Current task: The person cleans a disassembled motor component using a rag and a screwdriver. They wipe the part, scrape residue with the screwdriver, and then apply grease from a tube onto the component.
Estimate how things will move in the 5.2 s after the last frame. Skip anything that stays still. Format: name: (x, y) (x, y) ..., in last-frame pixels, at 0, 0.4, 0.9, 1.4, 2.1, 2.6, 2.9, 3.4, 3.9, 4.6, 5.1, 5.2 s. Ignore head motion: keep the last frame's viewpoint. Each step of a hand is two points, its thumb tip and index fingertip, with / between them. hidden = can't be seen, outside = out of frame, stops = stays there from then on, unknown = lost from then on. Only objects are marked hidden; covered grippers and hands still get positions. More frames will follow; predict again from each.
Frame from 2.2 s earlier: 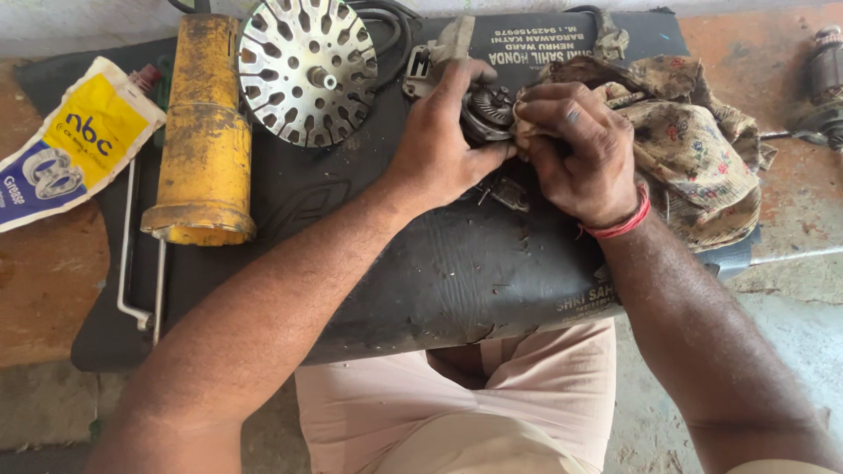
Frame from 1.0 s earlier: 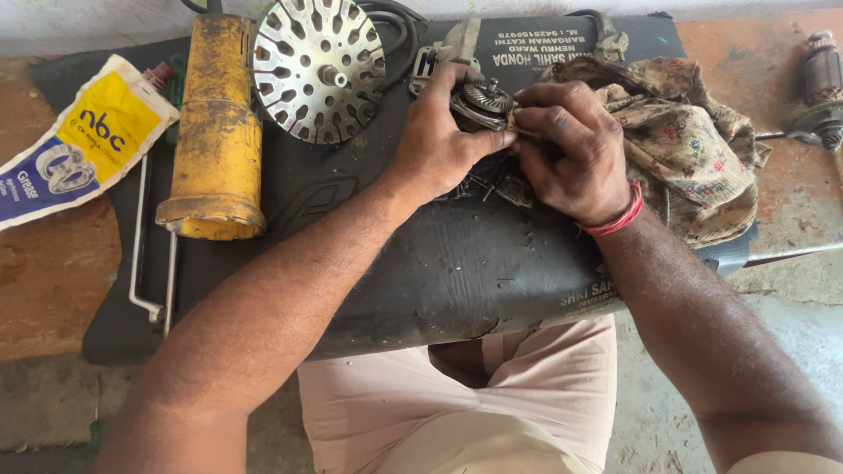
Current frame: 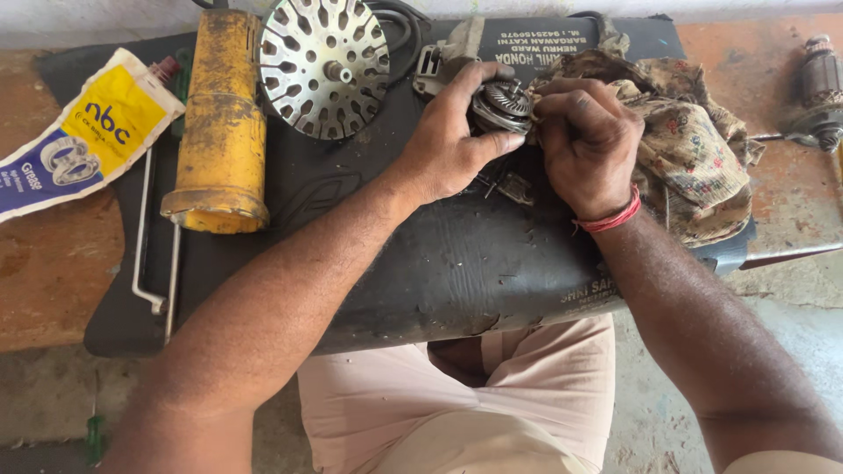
dirty floral rag: (682, 147) (683, 147) (681, 148) (696, 144) stops
left hand: (519, 141)/(508, 78) (527, 150)/(503, 82) (515, 135)/(484, 61) (512, 139)/(503, 69) (530, 143)/(493, 83) (514, 152)/(509, 65) (517, 141)/(507, 72) (523, 134)/(484, 81) (516, 137)/(494, 75) (526, 141)/(483, 78) (515, 145)/(504, 72) (514, 142)/(503, 79)
right hand: (550, 108)/(541, 109) (547, 120)/(543, 119) (536, 124)/(538, 131) (555, 108)/(557, 104) (544, 116)/(552, 117) (547, 106)/(555, 101) (552, 112)/(557, 108) (543, 116)/(557, 117) (544, 112)/(553, 105) (546, 121)/(551, 114) (550, 112)/(554, 101) (548, 111)/(555, 105)

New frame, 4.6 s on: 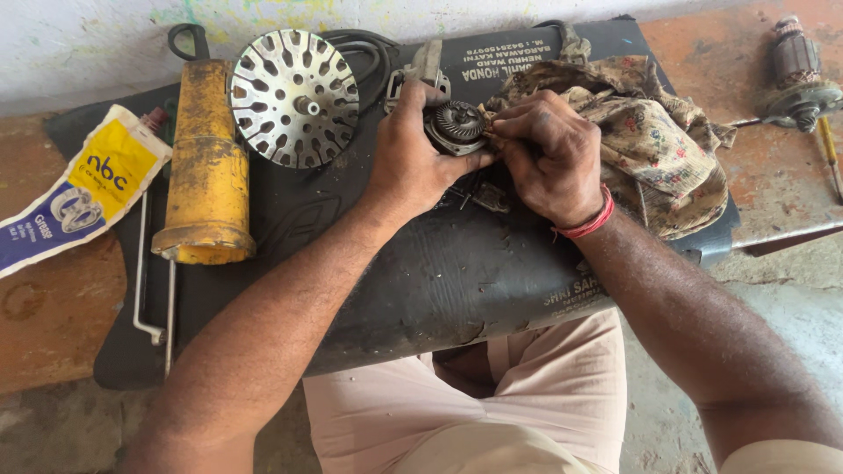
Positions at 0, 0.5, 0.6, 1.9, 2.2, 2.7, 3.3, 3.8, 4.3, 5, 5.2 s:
left hand: (491, 155)/(442, 102) (480, 161)/(462, 94) (480, 158)/(463, 100) (482, 155)/(452, 105) (482, 146)/(439, 100) (482, 152)/(457, 87) (486, 150)/(446, 99) (483, 155)/(463, 89) (489, 157)/(454, 104) (480, 156)/(462, 92) (480, 157)/(456, 101)
right hand: (503, 136)/(504, 130) (508, 126)/(508, 117) (506, 126)/(510, 120) (514, 124)/(513, 117) (503, 134)/(510, 132) (513, 124)/(512, 118) (502, 131)/(511, 130) (515, 124)/(517, 118) (508, 129)/(515, 125) stops

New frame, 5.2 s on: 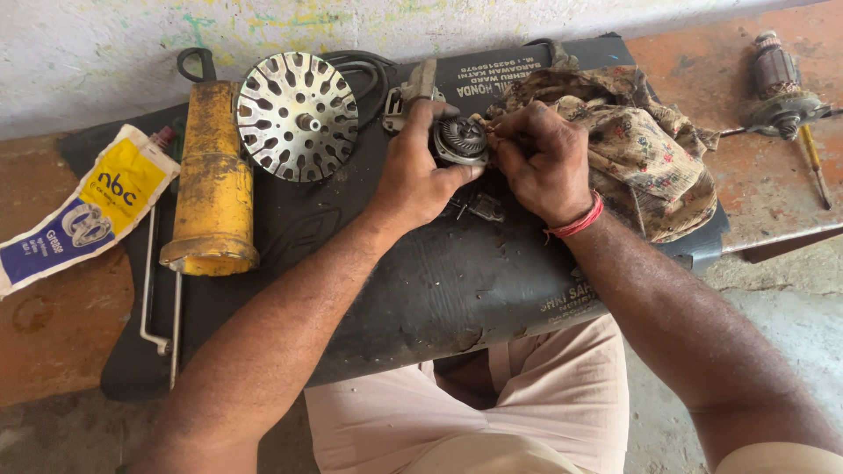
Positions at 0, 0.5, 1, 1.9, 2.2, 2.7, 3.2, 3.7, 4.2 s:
left hand: (477, 169)/(453, 116) (481, 161)/(435, 116) (467, 169)/(455, 110) (484, 169)/(446, 119) (483, 170)/(449, 117) (477, 170)/(454, 114) stops
right hand: (504, 140)/(506, 133) (492, 152)/(502, 151) (500, 139)/(508, 137) (498, 148)/(505, 144) (496, 148)/(505, 144) stops

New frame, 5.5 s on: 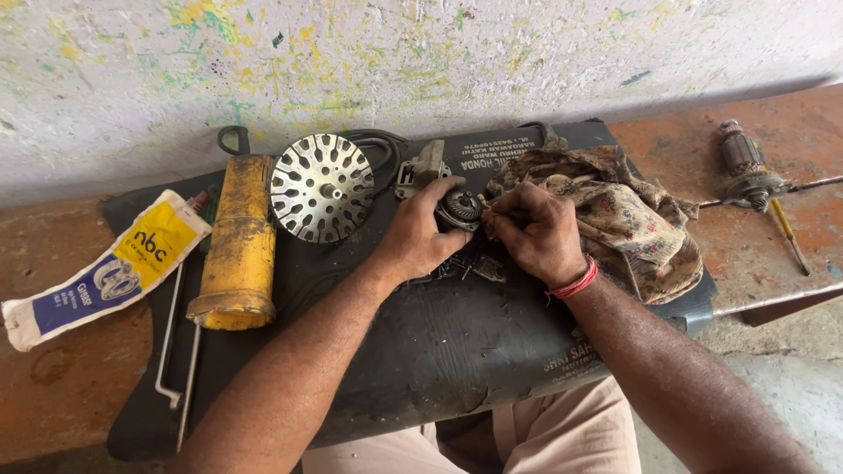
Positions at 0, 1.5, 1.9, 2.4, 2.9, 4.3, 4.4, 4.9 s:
left hand: (470, 235)/(462, 183) (487, 236)/(454, 189) (485, 230)/(447, 183) (477, 234)/(465, 190) (485, 230)/(444, 189) (473, 232)/(459, 187) (479, 232)/(456, 188) (486, 236)/(456, 181)

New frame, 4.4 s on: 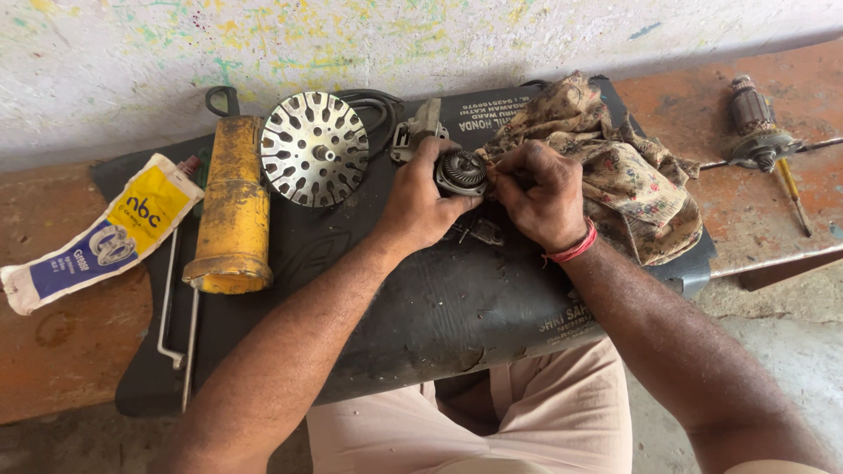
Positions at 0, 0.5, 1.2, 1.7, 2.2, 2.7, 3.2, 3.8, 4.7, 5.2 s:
round bevel gear assembly: (461, 172) (458, 172) (455, 170) (462, 174) (454, 171) (438, 158) (441, 152) (466, 145) (435, 149) (442, 153)
dirty floral rag: (614, 172) (613, 174) (616, 174) (616, 174) (614, 175) (585, 172) (621, 160) (667, 145) stops
left hand: (479, 198)/(456, 151) (487, 202)/(456, 144) (486, 197)/(434, 112) (478, 201)/(460, 156) (486, 199)/(435, 119) (467, 177)/(423, 139) (468, 181)/(428, 130) (451, 170)/(439, 128) (448, 170)/(438, 120) (457, 183)/(438, 118)
right hand: (498, 173)/(507, 170) (491, 172)/(502, 171) (488, 180)/(500, 180) (496, 172)/(506, 170) (487, 182)/(499, 181) (584, 125)/(589, 129) unknown

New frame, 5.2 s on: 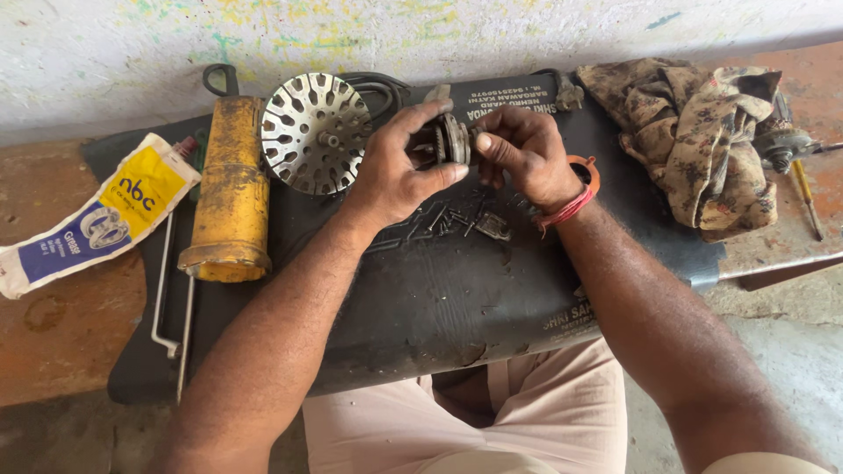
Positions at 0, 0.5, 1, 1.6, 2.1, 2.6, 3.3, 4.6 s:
round bevel gear assembly: (452, 141) (456, 145) (490, 125) (510, 104) (515, 114) (516, 118) (520, 112) (525, 149)
grey metal gear housing: (435, 100) (435, 100) (435, 100) (435, 127) (433, 128) (436, 127) (454, 121) (444, 126)
yellow and blue grease tube: (117, 212) (117, 212) (117, 212) (117, 212) (117, 212) (117, 212) (117, 212) (135, 193)
left hand: (466, 174)/(449, 103) (469, 177)/(453, 107) (459, 150)/(446, 112) (436, 130)/(426, 117) (431, 127)/(423, 114) (439, 135)/(427, 90) (443, 133)/(435, 89) (177, 214)/(124, 161)
right hand: (482, 140)/(476, 139) (482, 140)/(477, 139) (521, 109)/(515, 109) (511, 125)/(527, 102) (506, 127)/(532, 111) (503, 126)/(523, 108) (527, 113)/(539, 95) (536, 94)/(537, 92)

